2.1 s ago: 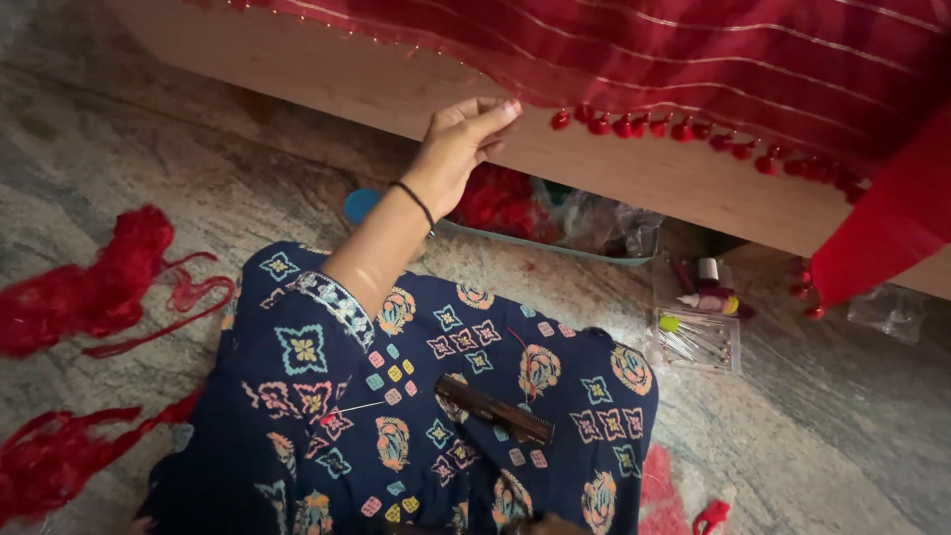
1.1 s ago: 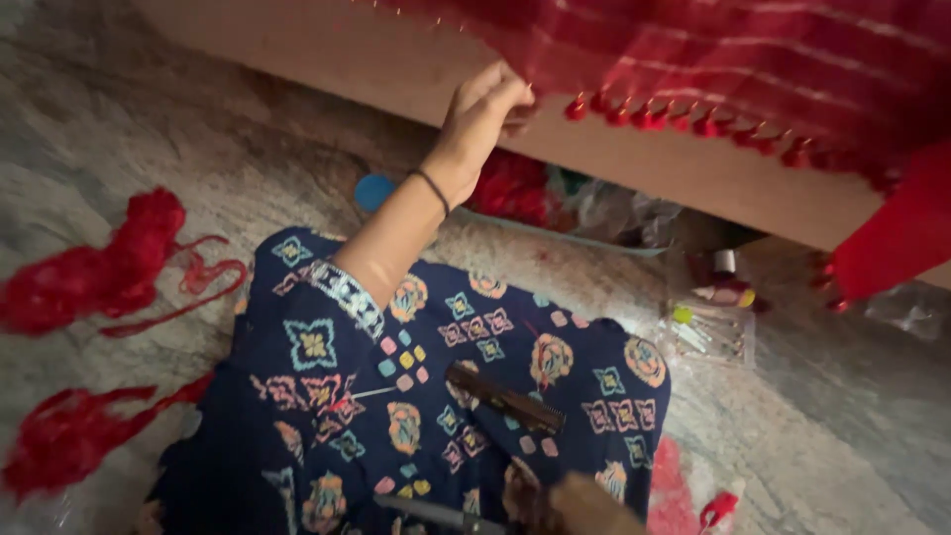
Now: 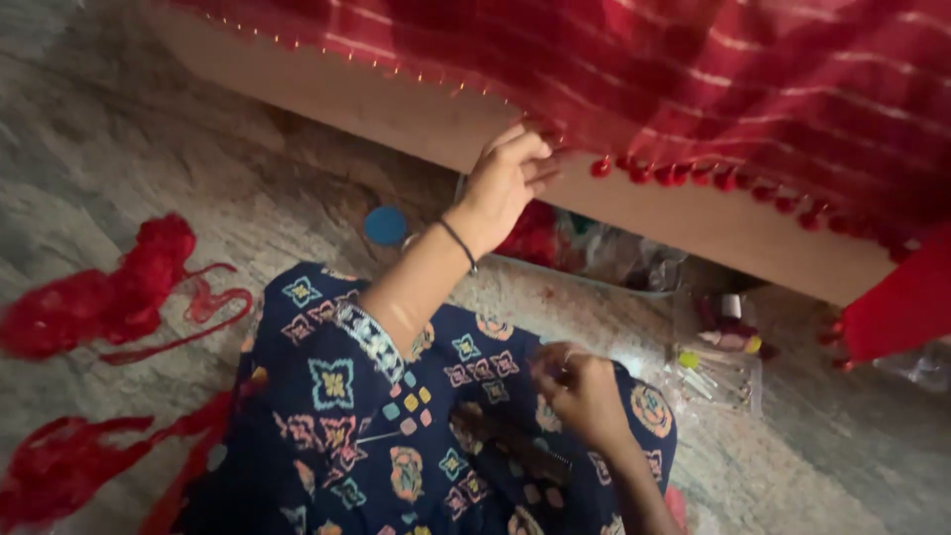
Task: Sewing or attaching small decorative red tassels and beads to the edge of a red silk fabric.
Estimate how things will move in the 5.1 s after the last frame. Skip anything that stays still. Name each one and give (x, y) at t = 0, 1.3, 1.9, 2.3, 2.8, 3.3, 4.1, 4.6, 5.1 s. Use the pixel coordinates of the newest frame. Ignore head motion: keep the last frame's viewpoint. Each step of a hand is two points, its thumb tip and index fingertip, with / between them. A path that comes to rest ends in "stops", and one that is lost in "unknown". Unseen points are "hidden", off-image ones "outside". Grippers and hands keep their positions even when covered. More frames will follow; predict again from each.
sewing needle with thin thread: hidden (578, 182) (579, 209) (610, 141) (607, 191) (598, 235) (605, 222) (596, 206) (586, 210)
left hand: (544, 145)/(546, 137) (571, 149)/(572, 143) (568, 152)/(576, 148) (578, 146)/(595, 137) (571, 189)/(587, 188) (588, 178)/(603, 183) (577, 198)/(573, 198) (567, 221)/(561, 216) (570, 217)/(570, 215)
right hand: (540, 374)/(544, 373) (582, 184)/(584, 183) (603, 211)/(609, 196) (626, 135)/(623, 140) (658, 181)/(651, 183) (630, 239)/(620, 242) (626, 234)/(625, 232) (629, 197)/(620, 193) (616, 203)/(610, 193)

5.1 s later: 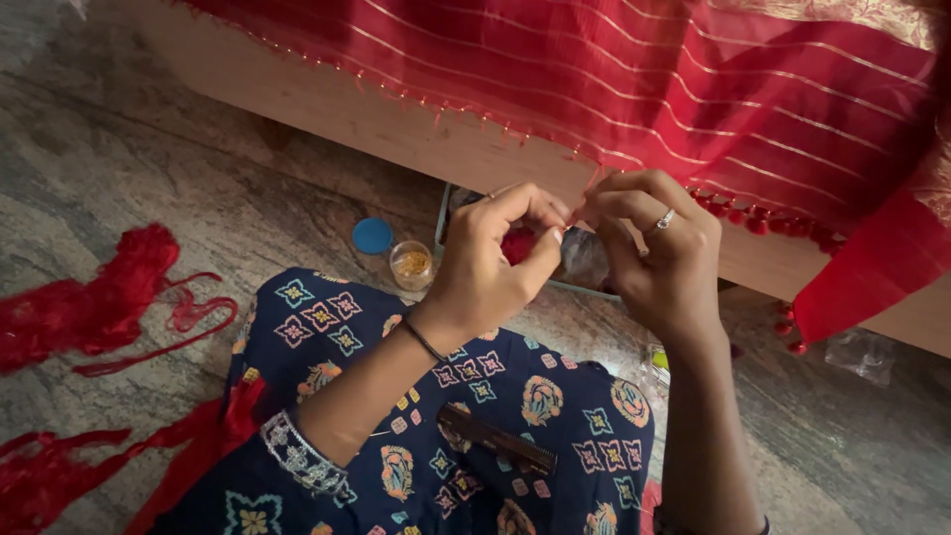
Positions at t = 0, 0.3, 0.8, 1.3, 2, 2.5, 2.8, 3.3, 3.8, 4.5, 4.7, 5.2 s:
sewing needle with thin thread: (571, 224) (573, 224) (541, 295) (523, 295) hidden hidden hidden hidden hidden hidden hidden hidden
left hand: (554, 231)/(554, 230) (560, 232)/(566, 228) (570, 191)/(576, 191) (549, 206)/(552, 210) (617, 158)/(603, 182) (613, 170)/(619, 167) (602, 170)/(608, 168) (547, 192)/(540, 198) (559, 194)/(543, 197) (585, 182)/(563, 191) (643, 141)/(594, 194) (646, 124)/(571, 198)
right hand: (600, 217)/(593, 208) (599, 226)/(591, 216) (544, 309)/(538, 307) (577, 205)/(570, 194) (617, 191)/(619, 184) (642, 173)/(658, 156) (614, 189)/(618, 180) (603, 200)/(594, 197) (606, 198)/(594, 193) (613, 201)/(614, 199) (621, 196)/(619, 188) (600, 205)/(598, 197)

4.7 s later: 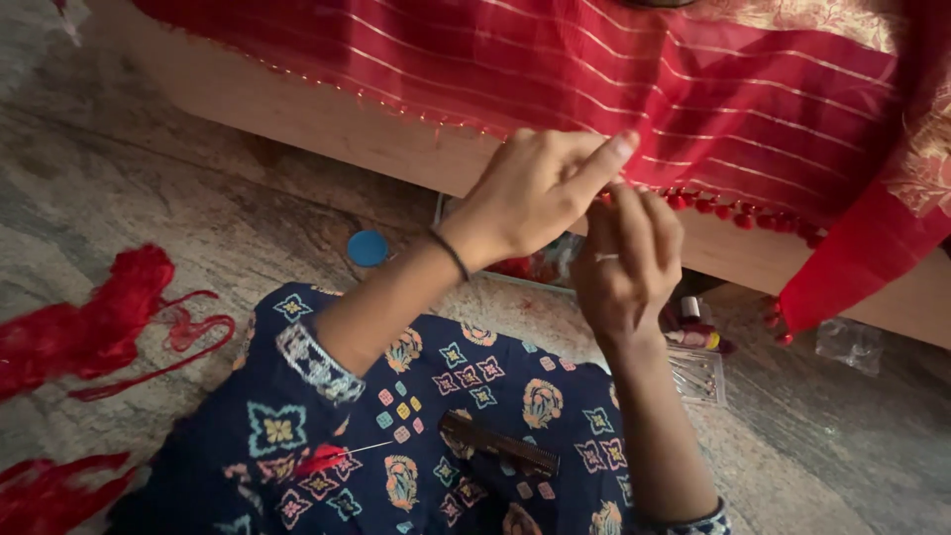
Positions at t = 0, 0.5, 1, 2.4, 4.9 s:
left hand: (623, 147)/(580, 199) (626, 130)/(559, 204) (609, 177)/(605, 171) (542, 190)/(533, 196) (537, 205)/(545, 209)
right hand: (606, 200)/(603, 192) (586, 210)/(584, 201) (627, 176)/(626, 180) (596, 190)/(585, 192) (821, 424)/(807, 425)

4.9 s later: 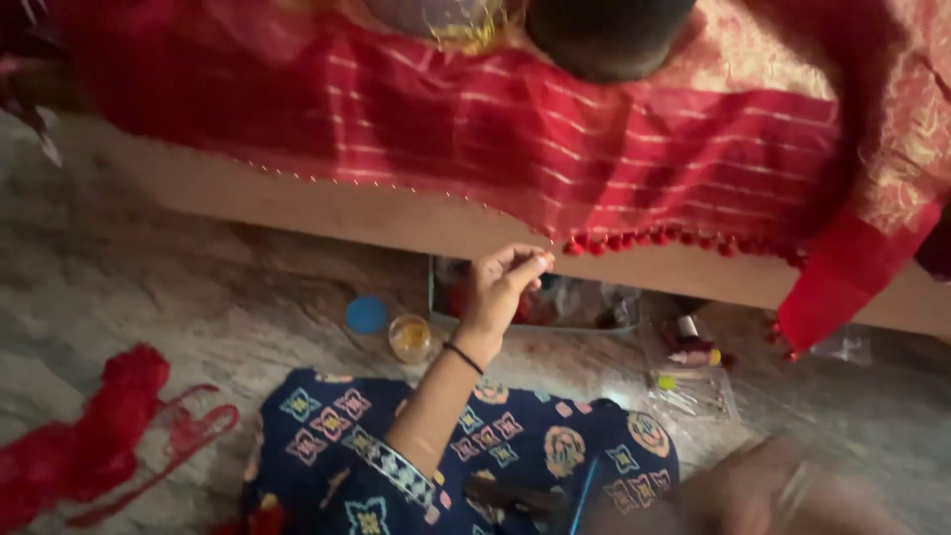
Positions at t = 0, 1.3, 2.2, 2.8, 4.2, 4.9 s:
dark blue smartphone: (624, 498) (759, 78) (754, 75) (756, 72) (748, 66) (781, 98)
right hand: (835, 443)/(823, 443) (800, 66)/(809, 87) (772, 80)/(790, 80) (779, 75)/(799, 90) (732, 90)/(781, 76) (640, 401)/(626, 401)

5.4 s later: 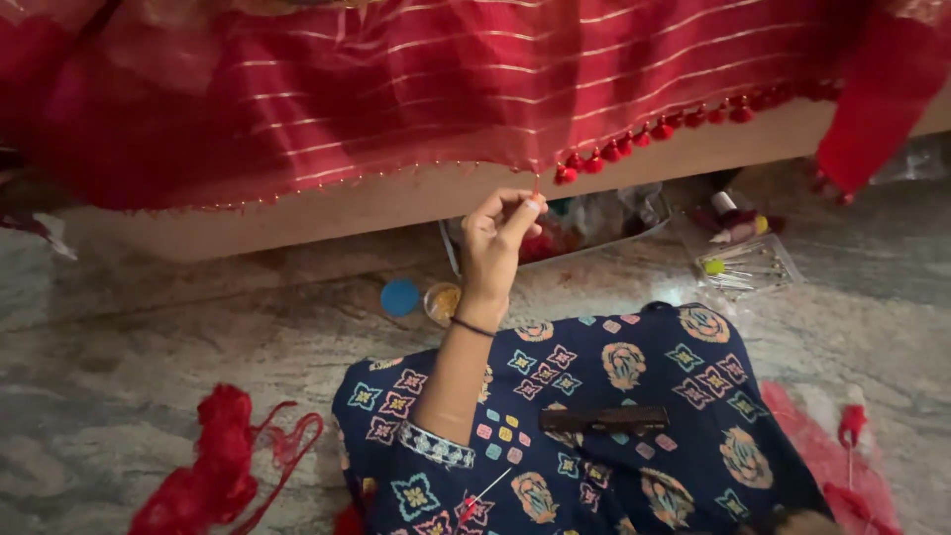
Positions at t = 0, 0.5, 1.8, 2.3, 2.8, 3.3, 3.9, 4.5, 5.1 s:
large metal scissors: hidden (689, 270) (708, 392) (655, 517) (727, 525) (727, 525) hidden hidden hidden
needle with thick red silk thread bundle: (470, 508) (470, 508) (470, 508) (470, 508) (453, 495) (561, 265) (522, 245) (534, 200) (532, 214)
sewing needle with thin thread: hidden hidden hidden (489, 294) (431, 399) hidden hidden hidden hidden
left hand: (530, 200)/(539, 201) (520, 200)/(529, 199) (513, 209)/(514, 212) (482, 227)/(489, 238) (373, 397)/(377, 384) (473, 232)/(470, 221) (532, 198)/(538, 193) stops
right hand: outside/(774, 517) (689, 342)/(741, 325) (701, 435)/(724, 416) outside/(729, 510) (531, 468)/(528, 461) (626, 288)/(631, 274) (575, 198)/(573, 187) (559, 190)/(555, 183) (554, 194)/(550, 187)

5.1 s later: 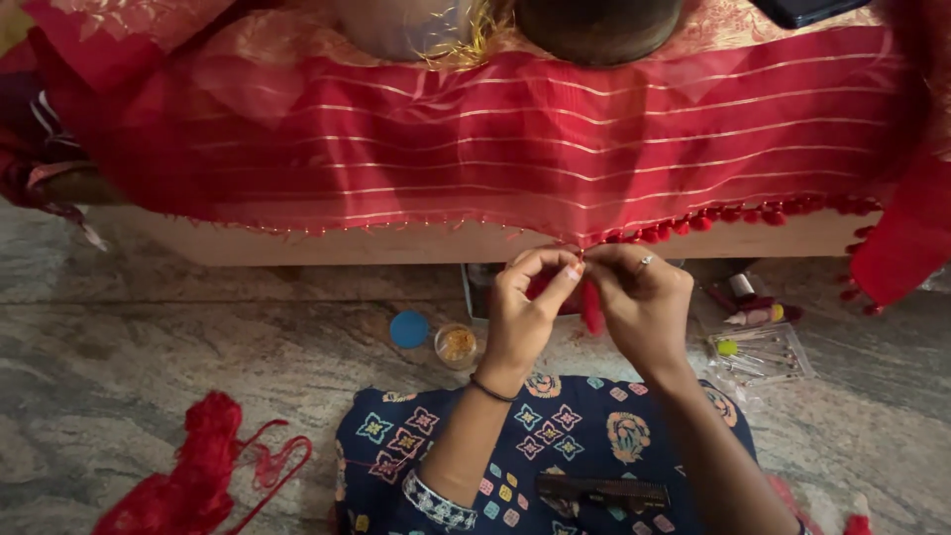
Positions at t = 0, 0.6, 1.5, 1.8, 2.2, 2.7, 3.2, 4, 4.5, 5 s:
needle with thick red silk thread bundle: (590, 302) (588, 317) (565, 373) (579, 342) (585, 331) (584, 294) (591, 271) (610, 238) (608, 221) (610, 376)
left hand: (573, 269)/(576, 267) (599, 274)/(607, 254) (583, 254)/(609, 240) (582, 257)/(608, 244) (589, 236)/(615, 236) (581, 238)/(609, 254) (584, 256)/(608, 272) (586, 262)/(612, 276) (578, 264)/(608, 275) (581, 280)/(570, 267)
right hand: (594, 265)/(591, 258) (615, 259)/(618, 248) (607, 233)/(605, 229) (612, 223)/(615, 223) (647, 186)/(630, 186) (641, 106)/(649, 94) (684, 50)/(691, 44) (686, 2)/(699, 4) outside/(688, 5) (773, 361)/(757, 360)

